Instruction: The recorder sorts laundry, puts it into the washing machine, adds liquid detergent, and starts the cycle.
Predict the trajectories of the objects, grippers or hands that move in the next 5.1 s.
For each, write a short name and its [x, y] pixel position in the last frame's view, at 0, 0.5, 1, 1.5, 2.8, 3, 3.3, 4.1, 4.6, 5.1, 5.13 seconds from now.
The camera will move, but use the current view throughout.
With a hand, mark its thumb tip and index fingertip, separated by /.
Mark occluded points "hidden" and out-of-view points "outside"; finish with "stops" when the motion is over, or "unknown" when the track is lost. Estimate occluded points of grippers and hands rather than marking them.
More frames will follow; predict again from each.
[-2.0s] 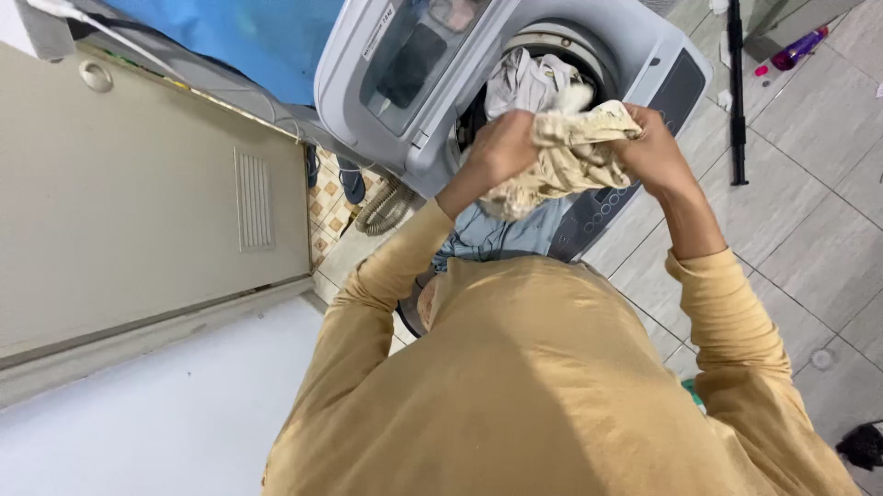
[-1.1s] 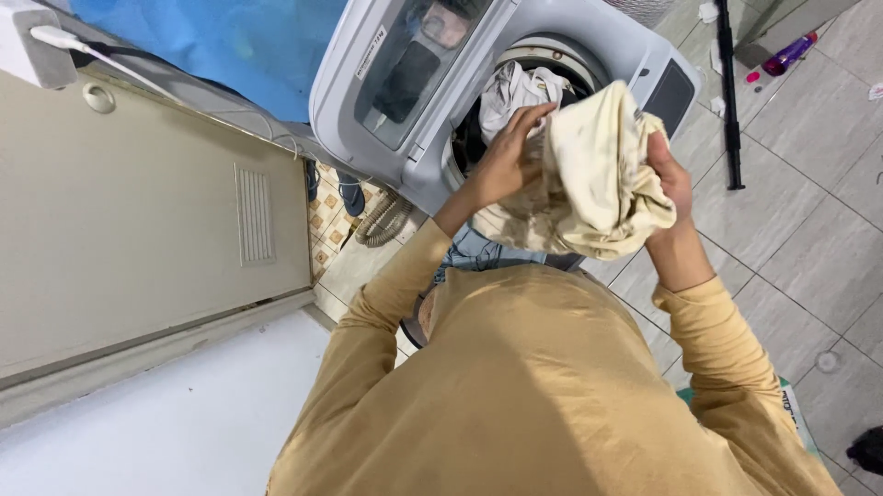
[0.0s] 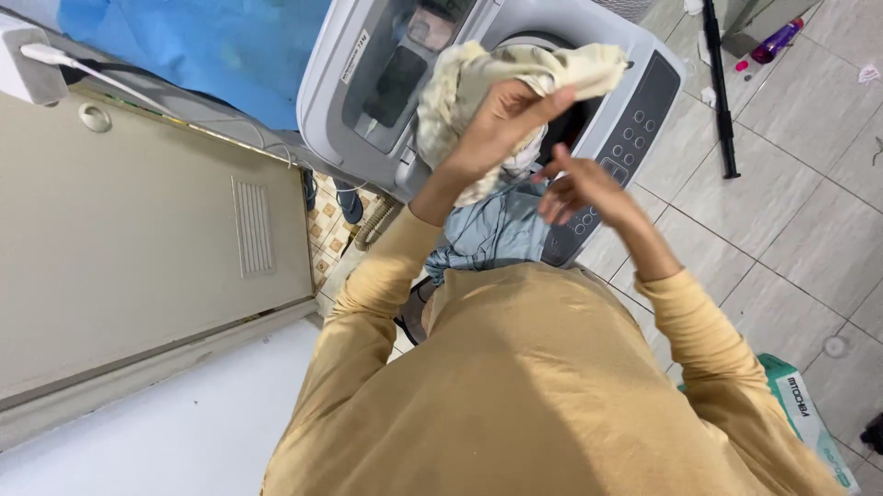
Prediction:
cream leaf-print garment: [490, 90] [522, 95] [573, 138] [562, 161] [525, 120] [514, 110] [526, 64] [512, 96] stops
light blue trousers: [494, 231] [494, 231] [494, 231] [494, 231] [494, 231] [494, 231] [494, 231] [489, 221] [510, 199] [524, 167] [524, 168]
left hand: [560, 101]/[559, 123] [437, 82]/[456, 49] [569, 161]/[551, 133] [529, 138]/[539, 133] [435, 47]/outside [392, 39]/[376, 6] [328, 23]/outside [443, 251]/[444, 241] [466, 216]/[469, 200] [517, 184]/[525, 123] [513, 185]/[522, 128]
right hand: [561, 145]/[538, 182] [592, 116]/[585, 105] [582, 109]/[572, 103] [611, 145]/[616, 130] [655, 161]/[651, 138] [700, 122]/[690, 129] [774, 14]/outside [528, 248]/[499, 227] [617, 177]/[600, 159] [516, 203]/[518, 177] [516, 199]/[516, 174]

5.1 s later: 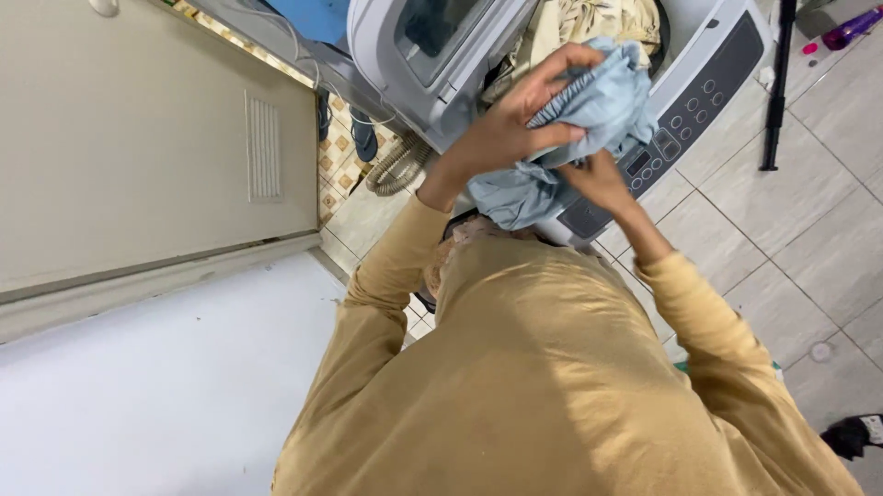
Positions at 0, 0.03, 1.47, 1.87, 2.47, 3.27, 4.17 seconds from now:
cream leaf-print garment: [586, 25] [586, 25] [586, 25] [586, 25] [586, 25] [596, 6] [577, 58]
light blue trousers: [586, 124] [586, 125] [757, 196] [731, 100] [561, 90] [545, 111] [527, 100]
left hand: [575, 143]/[601, 71] [570, 143]/[597, 78] [636, 227]/[688, 137] [564, 47]/[564, 37] [544, 139]/[522, 94] [528, 122]/[492, 99] [468, 215]/[460, 198]
right hand: [552, 164]/[559, 136] [553, 160]/[558, 132] [879, 201]/outside unknown

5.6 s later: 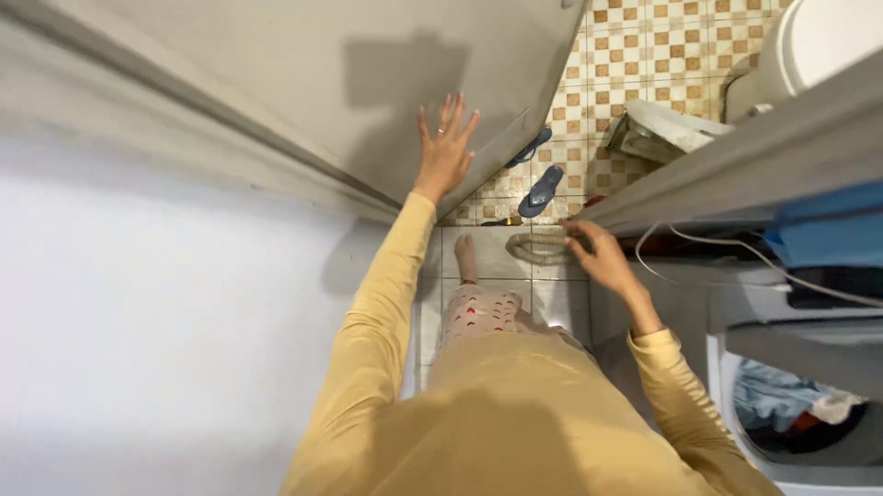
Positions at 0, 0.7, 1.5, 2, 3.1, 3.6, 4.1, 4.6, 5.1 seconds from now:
beige bathroom door: [373, 76] outside outside hidden hidden hidden hidden hidden hidden
left hand: [473, 153]/[476, 108] [457, 115]/[463, 72] outside outside outside outside outside outside outside
right hand: [566, 241]/[564, 225] [550, 116]/[552, 108] outside outside unknown

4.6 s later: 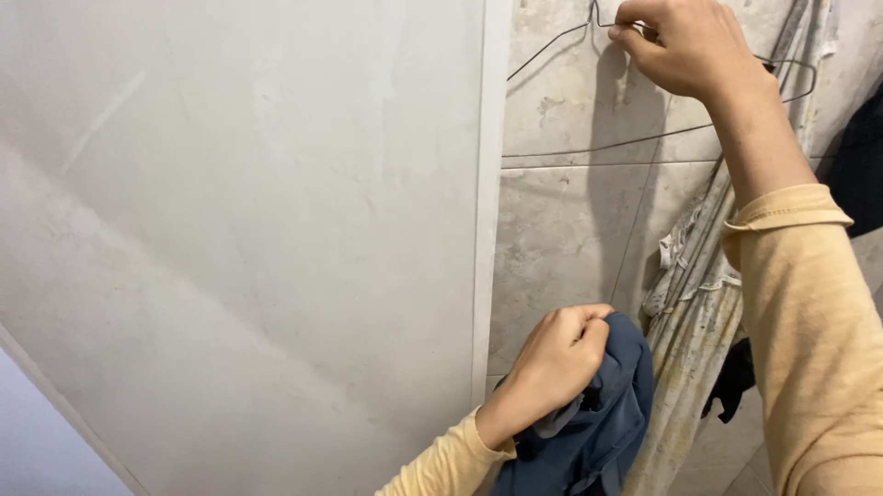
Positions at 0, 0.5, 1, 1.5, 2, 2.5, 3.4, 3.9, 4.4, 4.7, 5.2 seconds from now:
dark blue shorts: [586, 413] [591, 414] [598, 387] [507, 478] [487, 476] outside outside outside outside outside outside
white and yellow patterned garment: [697, 296] [697, 296] [764, 210] [628, 431] [570, 439] outside outside outside outside outside outside
black bra: [855, 172] [855, 172] [855, 172] [855, 172] [830, 122] [608, 291] outside outside outside outside outside
wire hanger: [607, 85] [606, 107] [606, 107] [606, 107] [606, 107] hidden hidden hidden hidden hidden hidden
left hand: [598, 320]/[613, 341] [644, 326]/[620, 324] [709, 355]/[642, 294] [631, 382]/[623, 343] [582, 405]/[578, 365] outside outside outside outside outside outside
right hand: [613, 30]/[626, 33] [777, 146]/[810, 127] outside [855, 201]/outside outside [771, 310]/[763, 307] outside outside outside outside outside

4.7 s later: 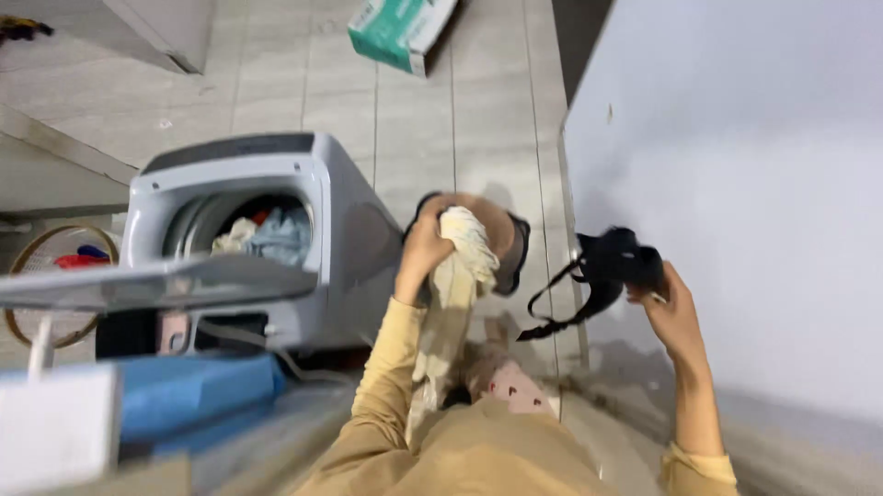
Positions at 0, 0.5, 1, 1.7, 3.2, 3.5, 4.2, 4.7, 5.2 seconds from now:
dark blue shorts: [430, 196] [385, 76] [309, 102] hidden [365, 76] [319, 104] [225, 187] stops
white and yellow patterned garment: [458, 276] [435, 101] [326, 67] [339, 8] [293, 51] [273, 111] [148, 116] [101, 133] [202, 203]
black bra: [610, 269] [517, 82] [384, 8] outside [242, 110] [203, 126] hidden hidden hidden
left hand: [455, 229]/[444, 195] [391, 120]/[383, 90] [314, 74]/[301, 50] [338, 39]/[312, 30] [312, 106]/[290, 126] [273, 117]/[240, 148] [289, 114]/[258, 175] [177, 179]/[171, 217] [286, 148]/[285, 176]
right hand: [637, 285]/[633, 265] [534, 97]/[534, 83] [403, 17]/[401, 10] outside [261, 88]/[228, 133] [266, 123]/[256, 147] [63, 69]/[65, 95] [13, 118]/[13, 148] [251, 133]/[250, 151]

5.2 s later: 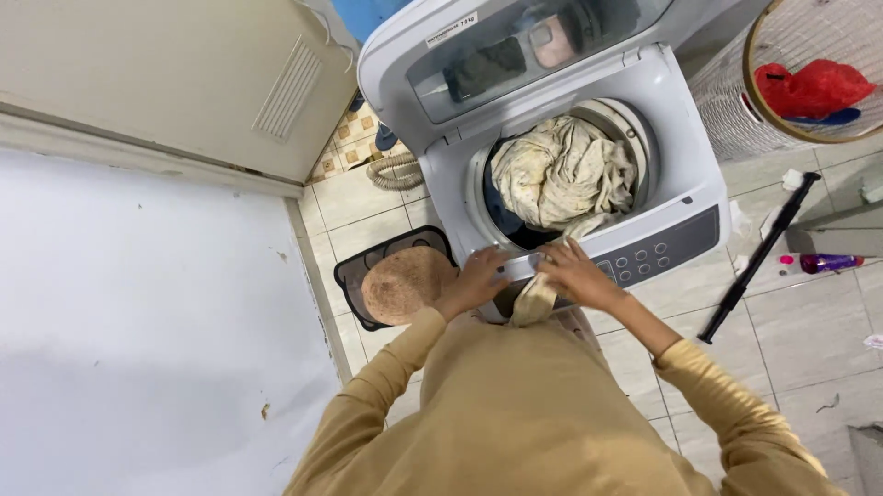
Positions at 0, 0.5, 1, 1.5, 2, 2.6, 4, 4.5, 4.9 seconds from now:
white and yellow patterned garment: [563, 176] [549, 170] [546, 206] [554, 211] stops
washing machine lid with window: [531, 52] [531, 52] [531, 52] [566, 13] [608, 126] [584, 180] [577, 163] stops
left hand: [512, 281]/[508, 249] [507, 241]/[500, 216] [465, 247]/[463, 228] [377, 72]/[355, 40] [445, 232]/[443, 218] [480, 297]/[491, 274] [701, 232]/[688, 184] [711, 232]/[692, 191] [595, 306]/[569, 276]
right hand: [548, 284]/[536, 260] [575, 184]/[575, 167] [531, 210]/[524, 202] [598, 104]/[598, 65] [620, 188]/[618, 162] [618, 280]/[605, 261] [825, 230]/[830, 200] [863, 190]/[870, 162] [718, 218]/[710, 195]

